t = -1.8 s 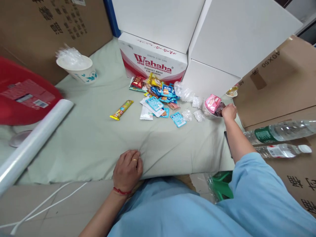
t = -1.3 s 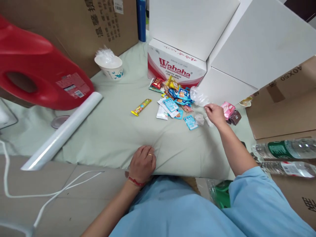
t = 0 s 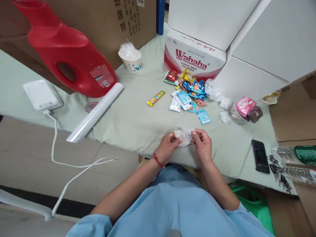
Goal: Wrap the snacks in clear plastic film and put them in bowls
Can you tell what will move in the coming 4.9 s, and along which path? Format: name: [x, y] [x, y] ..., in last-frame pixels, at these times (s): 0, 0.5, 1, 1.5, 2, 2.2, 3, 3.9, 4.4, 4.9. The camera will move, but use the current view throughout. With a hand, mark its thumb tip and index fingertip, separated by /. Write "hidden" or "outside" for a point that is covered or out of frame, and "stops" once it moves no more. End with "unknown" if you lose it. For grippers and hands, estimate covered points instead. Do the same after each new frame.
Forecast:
clear plastic film sheet: [184, 136] [182, 142] [173, 135] [175, 133] [181, 133] [183, 133] [178, 131] [181, 132] [186, 132] [183, 132]
left hand: [186, 138]/[181, 137] [175, 135]/[178, 140] [175, 135]/[170, 140] [178, 142]/[175, 143] [178, 144]/[178, 145] [180, 146]/[180, 145] [167, 135]/[167, 138] [177, 139]/[176, 144] [173, 136]/[169, 137] [158, 137]/[154, 131]
right hand: [192, 133]/[192, 133] [196, 132]/[197, 133] [177, 148]/[179, 143] [180, 138]/[179, 141] [181, 137]/[181, 140] [182, 138]/[182, 140] [189, 138]/[190, 136] [187, 132]/[185, 136] [204, 134]/[201, 137] [209, 131]/[207, 134]

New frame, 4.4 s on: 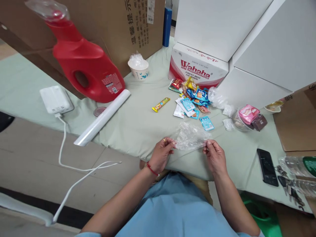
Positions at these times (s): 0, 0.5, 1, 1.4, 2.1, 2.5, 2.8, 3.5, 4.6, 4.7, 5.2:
clear plastic film sheet: [190, 138] [186, 139] [186, 142] [179, 138] [158, 141] [173, 137] [175, 136] [181, 141] [186, 142] [186, 143] [176, 144]
left hand: [177, 142]/[173, 144] [163, 143]/[158, 137] [165, 134]/[165, 138] [169, 139]/[172, 138] [137, 137]/[130, 131] [166, 125]/[162, 129] [154, 120]/[153, 127] [161, 133]/[167, 126] [165, 130]/[168, 122] [166, 129]/[169, 124] [167, 131]/[169, 122]
right hand: [208, 141]/[205, 144] [213, 139]/[211, 141] [215, 135]/[213, 135] [188, 135]/[192, 127] [177, 129]/[178, 129] [190, 131]/[190, 131] [198, 131]/[198, 132] [206, 138]/[206, 142] [165, 164]/[160, 152] [160, 162]/[157, 153] [189, 113]/[185, 112]

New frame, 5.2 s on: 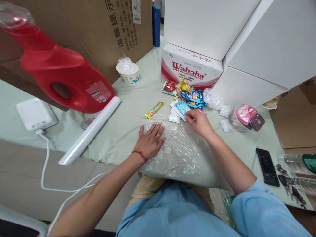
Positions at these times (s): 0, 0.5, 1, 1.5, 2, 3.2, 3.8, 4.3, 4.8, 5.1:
blue snack packet: [187, 96] [196, 96] [174, 139] [176, 147] stops
orange-brown snack packet: hidden [183, 97] [183, 97] [183, 97] [184, 95] [184, 143] [170, 144] [169, 143] [170, 143] [173, 144]
left hand: [163, 138]/[165, 128] [164, 138]/[165, 128] [164, 138]/[166, 128] [164, 138]/[165, 128] [164, 138]/[166, 127] [164, 138]/[165, 128] [161, 139]/[165, 129] [161, 140]/[165, 129] [158, 139]/[160, 127] [147, 159]/[157, 149]
right hand: [184, 118]/[181, 118] [198, 96]/[197, 96] [174, 136]/[172, 133] [176, 134]/[174, 132] [182, 101]/[188, 98] [187, 148]/[180, 135] [169, 152]/[167, 136] [172, 147]/[167, 137] [172, 150]/[167, 136] [187, 167]/[185, 159]

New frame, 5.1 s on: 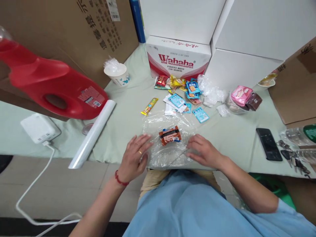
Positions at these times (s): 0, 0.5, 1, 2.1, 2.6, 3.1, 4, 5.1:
clear plastic film sheet: [170, 142] [170, 142] [170, 142] [168, 128] [163, 130] [168, 129] [166, 133] [164, 136]
left hand: [148, 153]/[155, 142] [148, 165]/[153, 154] [146, 165]/[151, 158] [144, 129]/[144, 127] [146, 149]/[151, 140] [163, 142]/[172, 135] [141, 136]/[147, 133] [147, 133]/[145, 138]
right hand: [186, 155]/[184, 148] [181, 145]/[174, 135] [173, 140]/[170, 129] [191, 127]/[191, 127] [173, 133]/[170, 132] [172, 116]/[170, 109] [173, 139]/[161, 136] [173, 138]/[161, 138]

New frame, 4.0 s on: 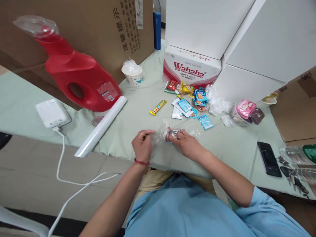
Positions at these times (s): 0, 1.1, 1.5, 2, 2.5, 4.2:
clear plastic film sheet: [172, 134] [170, 137] [168, 136] [179, 132] [181, 134] [254, 107]
blue snack packet: hidden hidden [170, 140] hidden hidden [256, 106]
orange-brown snack packet: [173, 134] [172, 136] [171, 134] [173, 132] [172, 132] [253, 108]
left hand: [150, 134]/[155, 131] [155, 132]/[152, 136] [153, 140]/[152, 138] [171, 134]/[178, 134] [173, 140]/[178, 134] [156, 145]/[159, 142]
right hand: [178, 141]/[167, 137] [178, 141]/[166, 138] [181, 140]/[169, 132] [178, 146]/[168, 142] [190, 134]/[190, 135] [256, 105]/[257, 104]

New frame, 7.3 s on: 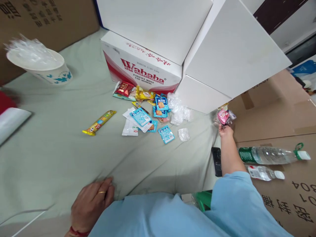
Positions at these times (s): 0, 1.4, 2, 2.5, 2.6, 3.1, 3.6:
dark brown wrapped snack pack: [228, 122] [226, 130] stops
clear plastic film sheet: [232, 116] [231, 123] stops
blue snack packet: [232, 116] [231, 123] stops
clear plastic bowl: [221, 122] [218, 129] stops
clear plastic film sheet: [184, 135] [158, 160] [149, 164] [150, 159] [151, 156] [149, 161] [148, 158]
left hand: [110, 182]/[115, 180] [149, 168]/[149, 170] [147, 171]/[151, 171] [139, 164]/[144, 167] [135, 163]/[142, 164] [142, 167]/[145, 171] [124, 165]/[126, 165]
right hand: [224, 122]/[226, 120] [163, 166]/[165, 160] [149, 177]/[151, 167] [162, 162]/[164, 154] [166, 161]/[168, 153] [157, 166]/[153, 161] [164, 162]/[168, 162]

